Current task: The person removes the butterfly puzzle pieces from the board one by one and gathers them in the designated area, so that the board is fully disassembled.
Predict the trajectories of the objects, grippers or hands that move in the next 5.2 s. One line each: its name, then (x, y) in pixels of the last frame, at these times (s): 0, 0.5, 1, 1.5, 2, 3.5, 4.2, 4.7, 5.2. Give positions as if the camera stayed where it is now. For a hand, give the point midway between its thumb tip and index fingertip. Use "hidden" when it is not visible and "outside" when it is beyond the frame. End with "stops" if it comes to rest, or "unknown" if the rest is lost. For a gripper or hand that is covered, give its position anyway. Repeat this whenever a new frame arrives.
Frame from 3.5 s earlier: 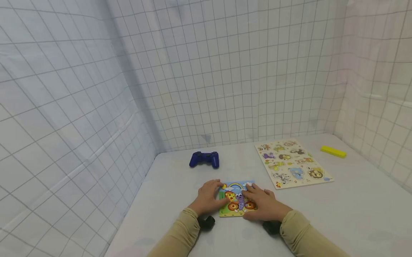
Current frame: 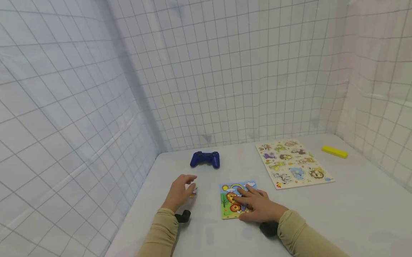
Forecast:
blue rainbow jigsaw piece: (236, 187) (236, 187) (236, 187) (236, 187) (238, 188) (211, 181) (209, 189) stops
left hand: (191, 181) (225, 189) (226, 189) (226, 188) (227, 187) (199, 180) (196, 187) (196, 188) (216, 182)

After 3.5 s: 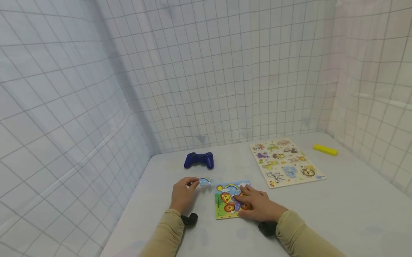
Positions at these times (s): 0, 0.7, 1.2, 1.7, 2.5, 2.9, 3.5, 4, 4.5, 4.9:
blue rainbow jigsaw piece: (205, 182) (203, 190) stops
left hand: (193, 181) (191, 188) (190, 190) (210, 182) (236, 190) (238, 190) (238, 189) (239, 188) stops

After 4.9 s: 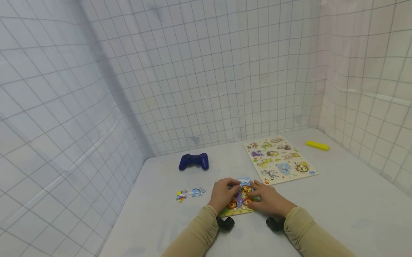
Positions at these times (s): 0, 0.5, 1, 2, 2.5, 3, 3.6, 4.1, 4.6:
cloud jigsaw piece: (245, 184) (218, 180) (209, 187) stops
left hand: (234, 185) (208, 180) (199, 186) (202, 189) (221, 200) stops

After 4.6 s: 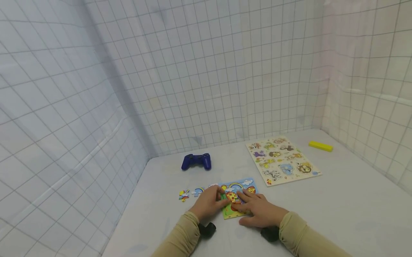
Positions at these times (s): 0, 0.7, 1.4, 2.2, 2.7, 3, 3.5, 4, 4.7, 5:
tree and yellow wing jigsaw piece: (230, 197) (230, 197) (186, 201) (183, 206) stops
purple butterfly face jigsaw piece: (240, 195) (240, 195) (240, 195) (240, 195) (240, 195) (240, 195) (240, 195) (240, 195) (236, 193) (219, 193)
left hand: (221, 197) (220, 199) (178, 203) (175, 208) (211, 193) (226, 196) (228, 197) (230, 196) (227, 193) (208, 193)
right hand: (228, 213) (228, 213) (229, 213) (229, 213) (230, 211) (231, 210) (241, 208) stops

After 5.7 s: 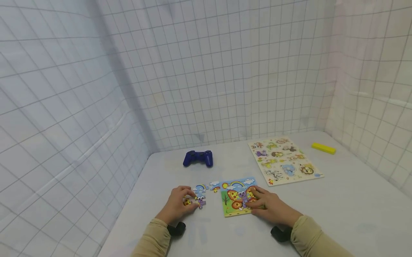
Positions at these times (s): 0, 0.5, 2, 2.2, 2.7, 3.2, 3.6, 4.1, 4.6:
yellow and orange wing jigsaw piece: (251, 193) (251, 193) (251, 193) (251, 193) (251, 193) (251, 191) (241, 187) (213, 188) (215, 196)
left hand: (189, 202) (190, 202) (238, 194) (238, 194) (238, 193) (239, 190) (229, 187) (199, 189) (202, 197)

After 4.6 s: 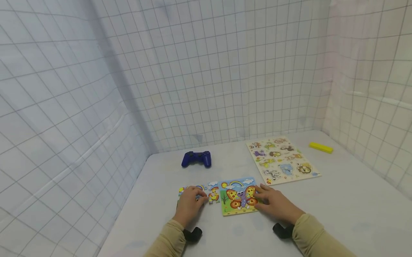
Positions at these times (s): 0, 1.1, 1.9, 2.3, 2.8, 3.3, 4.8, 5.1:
green corner jigsaw piece with orange arc: (229, 207) (229, 207) (233, 205) (231, 202) (184, 208) (181, 219) stops
left hand: (201, 198) (228, 205) (227, 203) (225, 202) (177, 211) (173, 221) (233, 206) (234, 208)
right hand: (247, 200) (241, 204) (238, 209) (238, 210) (237, 209) (237, 209) (247, 199) (247, 200)

